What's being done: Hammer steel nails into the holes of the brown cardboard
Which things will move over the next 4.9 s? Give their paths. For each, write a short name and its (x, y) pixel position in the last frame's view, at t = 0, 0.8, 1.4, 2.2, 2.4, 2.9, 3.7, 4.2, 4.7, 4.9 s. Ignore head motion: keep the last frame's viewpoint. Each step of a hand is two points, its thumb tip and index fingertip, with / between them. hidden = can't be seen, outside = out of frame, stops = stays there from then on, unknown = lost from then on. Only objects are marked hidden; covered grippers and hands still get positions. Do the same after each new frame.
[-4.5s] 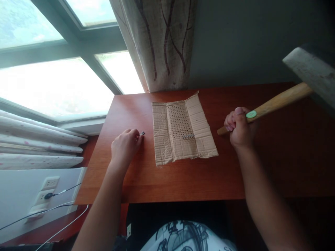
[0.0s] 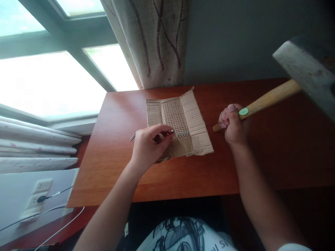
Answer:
wooden-handled hammer: (279, 93) (275, 93) (215, 125) (206, 130) (207, 131) (204, 134) (202, 135) (206, 133) (270, 103) (276, 86)
right hand: (232, 105)/(231, 120) (231, 104)/(230, 121) (228, 144)/(247, 151) (221, 148)/(240, 156) (221, 148)/(241, 157) (219, 150)/(238, 158) (216, 151)/(231, 158) (218, 149)/(233, 157) (234, 109)/(241, 126) (234, 100)/(237, 119)

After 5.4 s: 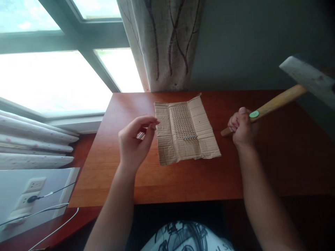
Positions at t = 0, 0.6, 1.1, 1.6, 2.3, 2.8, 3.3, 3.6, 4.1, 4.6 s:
wooden-handled hammer: (285, 97) (286, 109) (297, 111) (295, 113) (294, 114) (291, 115) (291, 115) (291, 115) (265, 110) (216, 133)
steel nail: (140, 135) (140, 135) (143, 134) (169, 134) (183, 134) (184, 134) (184, 134) (185, 135) (184, 136) (181, 137)
left hand: (155, 128)/(157, 124) (141, 135)/(139, 135) (138, 134)/(138, 137) (166, 138)/(164, 136) (179, 138)/(177, 137) (179, 137)/(178, 137) (179, 138)/(178, 137) (179, 138)/(180, 138) stops
right hand: (243, 108)/(243, 125) (241, 113)/(241, 130) (245, 114)/(244, 131) (245, 115)/(243, 131) (246, 115)/(243, 131) (243, 115)/(241, 132) (243, 116)/(241, 132) (243, 116)/(241, 132) (233, 121)/(237, 135) (229, 150)/(241, 157)

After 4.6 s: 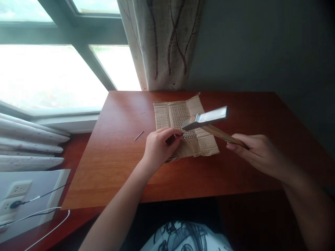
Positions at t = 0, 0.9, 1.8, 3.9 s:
wooden-handled hammer: (215, 131) (219, 128) (211, 137) (235, 103)
right hand: (227, 147)/(238, 153) (231, 147)/(248, 155) (227, 151)/(241, 159) (230, 122)/(234, 131)

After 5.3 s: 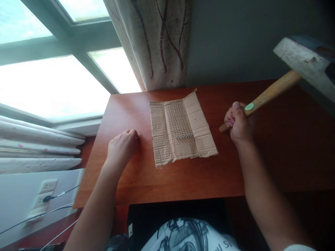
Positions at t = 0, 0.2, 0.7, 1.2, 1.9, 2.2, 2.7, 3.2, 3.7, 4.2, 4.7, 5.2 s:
wooden-handled hammer: (279, 86) (276, 88) (270, 90) (269, 90) (268, 90) (267, 90) (259, 95) (231, 102) (212, 128) (208, 132) (204, 134) (210, 129)
steel nail: (139, 135) (138, 132) (168, 134) (171, 134) (172, 135) (173, 135) (174, 136) (175, 138) (175, 137) (175, 137) (174, 138) hidden
left hand: (135, 139)/(136, 140) (139, 135)/(139, 134) (170, 139)/(168, 137) (172, 138)/(171, 136) (172, 138)/(171, 137) (173, 139)/(172, 138) (172, 139)/(172, 139) (171, 139)/(172, 140) (170, 140)/(173, 140) (171, 140)/(173, 140) (171, 140)/(172, 140) (175, 143)/(175, 135)
right hand: (236, 103)/(237, 120) (235, 103)/(237, 119) (232, 105)/(234, 120) (230, 105)/(234, 119) (231, 105)/(234, 120) (230, 106)/(234, 120) (226, 108)/(230, 122) (216, 119)/(223, 127) (225, 145)/(243, 149) (218, 148)/(234, 153) (217, 149)/(231, 153) (220, 147)/(243, 153)

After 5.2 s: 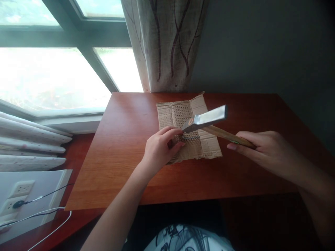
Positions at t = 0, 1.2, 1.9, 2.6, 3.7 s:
wooden-handled hammer: (217, 131) (210, 138) (209, 139) (239, 124) (215, 122)
right hand: (228, 147)/(246, 154) (220, 150)/(232, 156) (222, 151)/(235, 158) (236, 136)/(234, 128) (217, 131)/(216, 122)

